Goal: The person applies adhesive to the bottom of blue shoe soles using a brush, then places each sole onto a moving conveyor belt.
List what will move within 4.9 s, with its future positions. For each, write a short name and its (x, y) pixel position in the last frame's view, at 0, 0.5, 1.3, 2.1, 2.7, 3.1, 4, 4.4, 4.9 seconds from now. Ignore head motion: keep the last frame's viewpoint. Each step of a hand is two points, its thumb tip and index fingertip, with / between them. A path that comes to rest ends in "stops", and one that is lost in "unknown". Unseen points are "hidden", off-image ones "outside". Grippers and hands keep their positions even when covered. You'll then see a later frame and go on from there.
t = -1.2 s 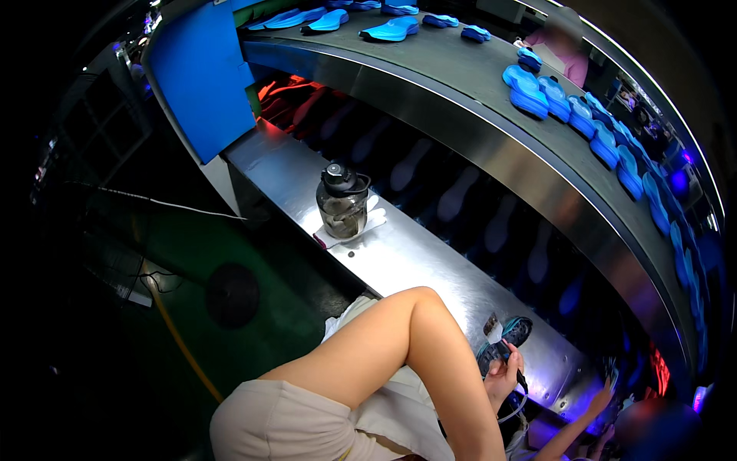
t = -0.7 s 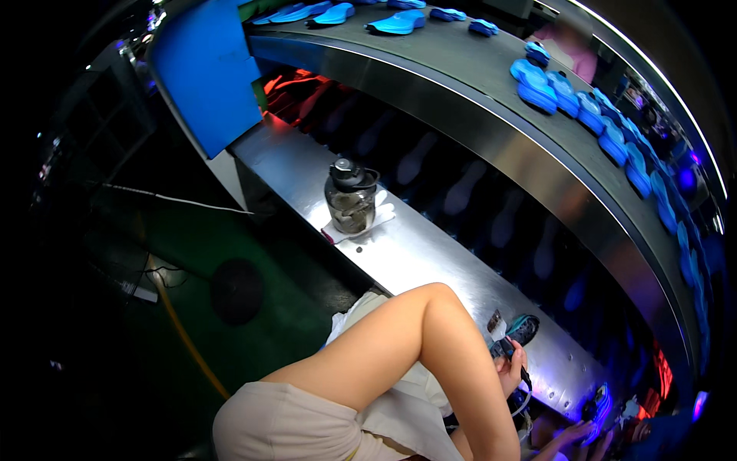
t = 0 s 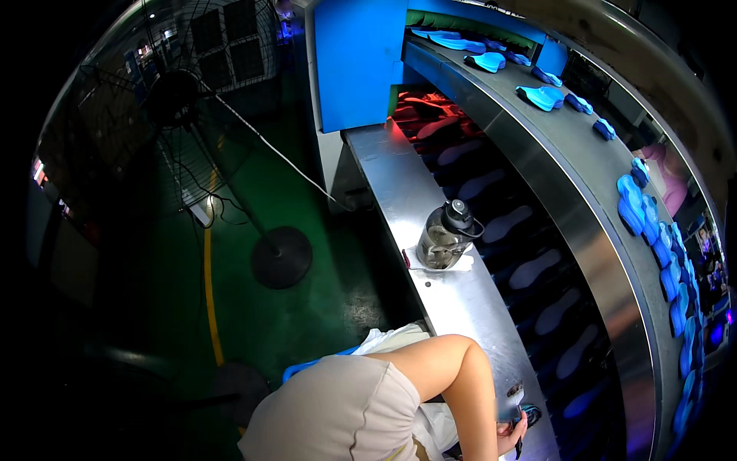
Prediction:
blue shoe sole: (630, 205) (630, 205) (630, 205) (629, 182) (653, 248) (620, 287) (498, 400) (509, 371) (511, 395)
black-handled glue brush with hose: (512, 419) (510, 417) (517, 408) (495, 435) (504, 436) (526, 444) (539, 408) (486, 439) (538, 427)
left hand: outside outside outside (624, 202)/(621, 190) (639, 257)/(636, 248) (598, 280)/(605, 277) (506, 363)/(518, 404) (517, 334)/(528, 374) (524, 354)/(535, 398)

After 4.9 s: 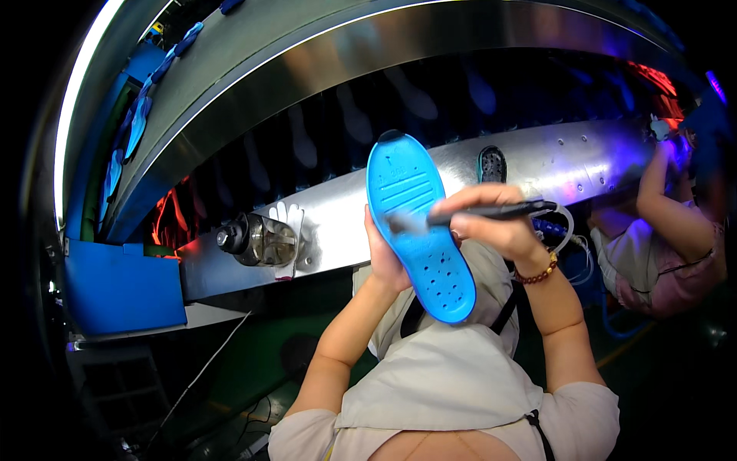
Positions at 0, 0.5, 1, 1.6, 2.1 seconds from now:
blue shoe sole: (419, 226) (419, 215) (369, 191) (345, 181) (424, 163)
black-handled glue brush with hose: (466, 214) (466, 207) (476, 257) (476, 256) (480, 264)
left hand: (364, 206)/(433, 194) (359, 198)/(422, 178) (309, 197)/(389, 159) (275, 195)/(355, 140) (364, 197)/(407, 180)
right hand: (454, 221)/(442, 206) (455, 232)/(443, 216) (463, 268)/(452, 252) (472, 264)/(461, 248) (467, 276)/(453, 258)

